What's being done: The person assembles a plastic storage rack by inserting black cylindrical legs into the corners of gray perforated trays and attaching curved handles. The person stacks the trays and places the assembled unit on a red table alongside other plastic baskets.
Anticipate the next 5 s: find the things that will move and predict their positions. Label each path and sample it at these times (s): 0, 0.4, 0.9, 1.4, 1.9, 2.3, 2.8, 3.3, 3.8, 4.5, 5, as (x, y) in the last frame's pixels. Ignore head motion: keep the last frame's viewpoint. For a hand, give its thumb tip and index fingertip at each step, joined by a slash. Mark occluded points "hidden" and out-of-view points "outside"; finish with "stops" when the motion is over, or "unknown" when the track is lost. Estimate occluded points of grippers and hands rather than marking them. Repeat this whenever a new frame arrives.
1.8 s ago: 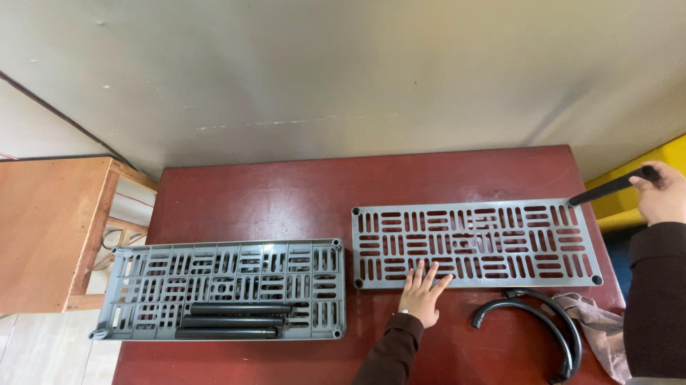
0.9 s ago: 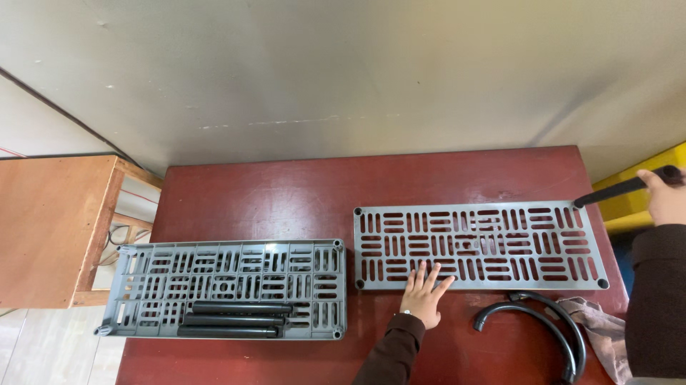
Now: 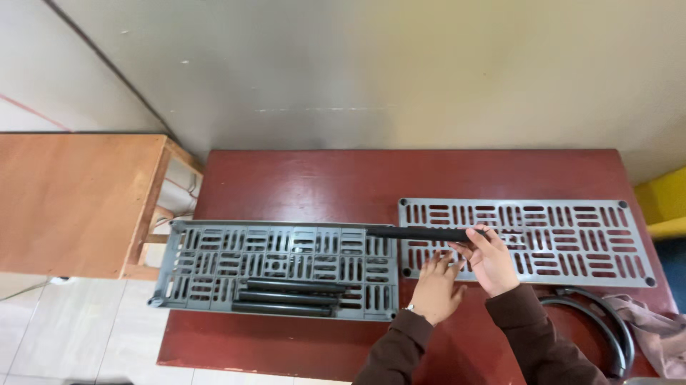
black cylindrical leg: (431, 233) (326, 255) (296, 273) (295, 281) (295, 281) (295, 281) (295, 281) (295, 281) (295, 281) hidden hidden
gray perforated tray: (523, 242) (523, 242) (523, 242) (523, 242) (510, 239) (523, 236) (557, 234) (537, 230) (456, 210) (312, 236) (281, 249)
left hand: (464, 290)/(463, 261) (339, 280)/(333, 272) (322, 278)/(315, 265) (361, 270)/(344, 255) (431, 287)/(419, 262) (425, 281)/(419, 249) (431, 272)/(419, 239) (404, 241)/(403, 242) (324, 247)/(332, 252) (180, 289)/(172, 280) (141, 296)/(147, 289)
right hand: (474, 232)/(475, 232) (374, 252)/(376, 252) (352, 270)/(347, 269) (479, 272)/(473, 249) (491, 285)/(485, 257) (509, 270)/(498, 249) (560, 241)/(542, 230) (558, 215)/(557, 196) (584, 230)/(584, 220) (439, 269)/(442, 261) (403, 284)/(406, 275)

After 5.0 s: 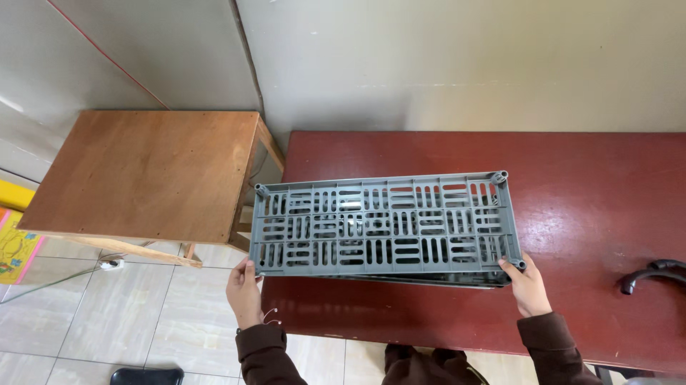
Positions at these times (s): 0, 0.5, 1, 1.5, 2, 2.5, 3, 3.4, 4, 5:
left hand: (251, 263)/(252, 258) (254, 259)/(256, 253) (253, 260)/(257, 254) (255, 261)/(255, 254) (253, 261)/(254, 254) (360, 243)/(338, 220) (373, 248)/(352, 222) (372, 248)/(351, 223) (386, 246)/(379, 222) (594, 300)/(601, 271)
right hand: (504, 262)/(504, 254) (500, 262)/(502, 254) (498, 266)/(495, 255) (502, 272)/(505, 266) (505, 286)/(508, 272) (488, 260)/(510, 227) (474, 254)/(484, 223) (414, 269)/(409, 240) (416, 271)/(411, 242) (599, 282)/(598, 262)

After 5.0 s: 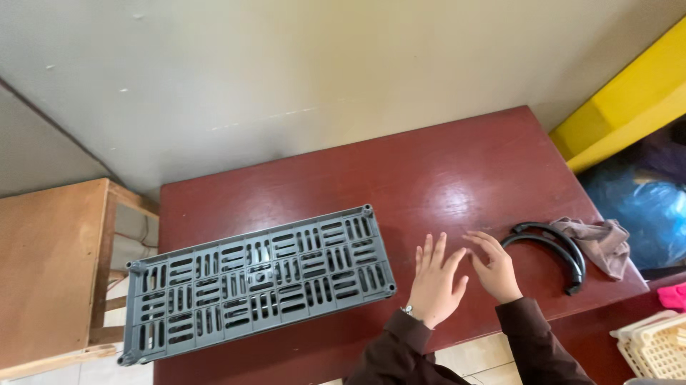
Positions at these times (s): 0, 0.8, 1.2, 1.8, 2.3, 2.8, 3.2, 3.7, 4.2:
gray perforated tray: (260, 277) (260, 277) (260, 277) (260, 277) (260, 277) (260, 277) (260, 277) (290, 263) (315, 261)
black curved handle: (552, 245) (547, 230) (540, 224) (440, 200) (250, 268) (153, 301) (64, 344) stops
black curved handle: (562, 235) (562, 235) (543, 220) (447, 195) (269, 253) (169, 289) (64, 331) stops
left hand: (464, 277)/(462, 249) (510, 275)/(505, 255) (505, 264)/(501, 247) (412, 238)/(394, 219) (272, 277)/(261, 264) (237, 287)/(227, 272) (198, 297)/(185, 282) (177, 313)/(154, 312) (200, 303)/(196, 316)
right hand: (471, 255)/(466, 237) (555, 264)/(575, 246) (556, 257)/(569, 245) (475, 227)/(480, 211) (347, 256)/(343, 236) (309, 265)/(304, 243) (342, 243)/(341, 220) (392, 240)/(389, 229) (415, 240)/(409, 225)

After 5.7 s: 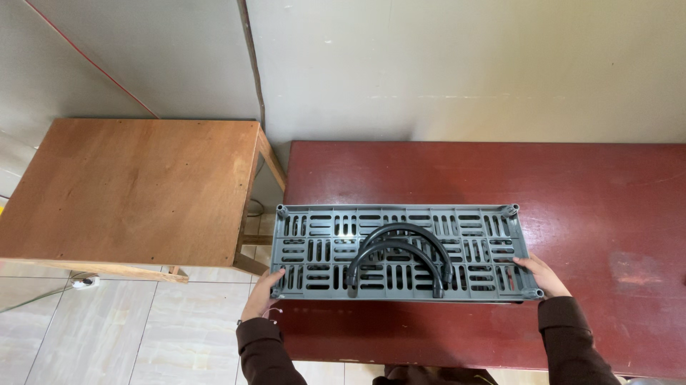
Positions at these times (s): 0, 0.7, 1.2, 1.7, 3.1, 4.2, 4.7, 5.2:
gray perforated tray: (400, 251) (452, 234) (459, 220) (460, 230) (459, 325) (467, 313) stops
black curved handle: (396, 244) (396, 244) (396, 244) (396, 244) (396, 244) (473, 320) (454, 243) (444, 205)
black curved handle: (415, 228) (415, 228) (415, 228) (415, 228) (415, 228) (489, 296) (492, 232) (479, 197)
left hand: (281, 270)/(283, 264) (327, 254)/(333, 250) (336, 242)/(344, 236) (333, 254)/(336, 238) (332, 339)/(333, 320) (418, 320)/(414, 303) (407, 266)/(400, 267) (417, 232)/(401, 217)
right hand: (514, 254)/(505, 246) (590, 247)/(574, 241) (599, 232)/(581, 225) (596, 267)/(589, 242) (598, 361)/(588, 337) (486, 295)/(486, 284) (499, 258)/(504, 249) (494, 227)/(495, 216)

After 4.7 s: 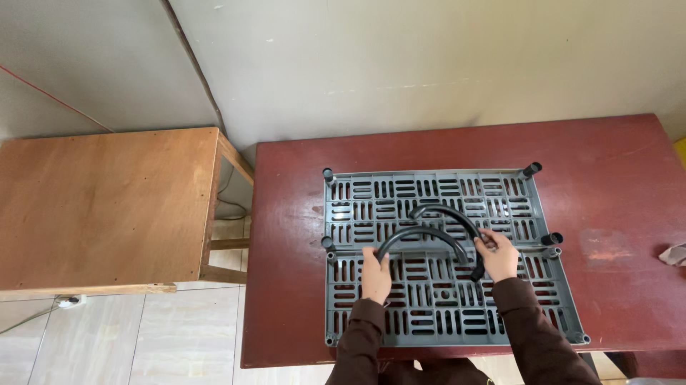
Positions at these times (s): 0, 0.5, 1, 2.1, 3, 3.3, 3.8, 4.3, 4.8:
gray perforated tray with black feet: (431, 209) (431, 209) (435, 213) (445, 229) (443, 279) (439, 280) (441, 281) (442, 283) (446, 286)
black curved handle: (422, 230) (413, 194) (417, 265) stops
black curved handle: (459, 216) (448, 182) (466, 253) stops
left hand: (385, 255)/(379, 257) (393, 220)/(377, 207) (339, 234)/(327, 227) (318, 247)/(323, 254) (315, 308)/(318, 294) (312, 308)/(318, 295) (315, 307)/(316, 295) (328, 278)/(309, 257) (351, 285)/(311, 249)
right hand: (476, 240)/(481, 230) (470, 209)/(471, 198) (523, 238)/(536, 211) (594, 256)/(580, 242) (593, 307)/(578, 288) (588, 307)/(573, 289) (589, 310)/(576, 291) (557, 282)/(569, 254) (554, 287)/(569, 255)

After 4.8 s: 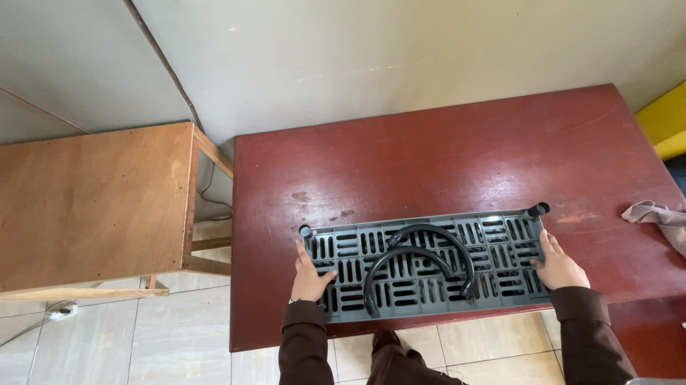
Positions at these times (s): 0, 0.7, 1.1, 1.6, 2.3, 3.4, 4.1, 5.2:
gray perforated tray with black feet: (428, 265) (424, 261) (424, 261) (428, 257) (493, 280) outside outside outside
left hand: (335, 271)/(294, 239) (355, 262)/(333, 244) (310, 265)/(297, 255) (324, 264)/(322, 255) (371, 248)/(370, 239) (604, 384)/(605, 365) outside outside
right hand: (531, 259)/(544, 227) (489, 261)/(492, 243) (565, 265)/(581, 256) (537, 273)/(550, 261) (610, 349)/(623, 338) outside outside outside

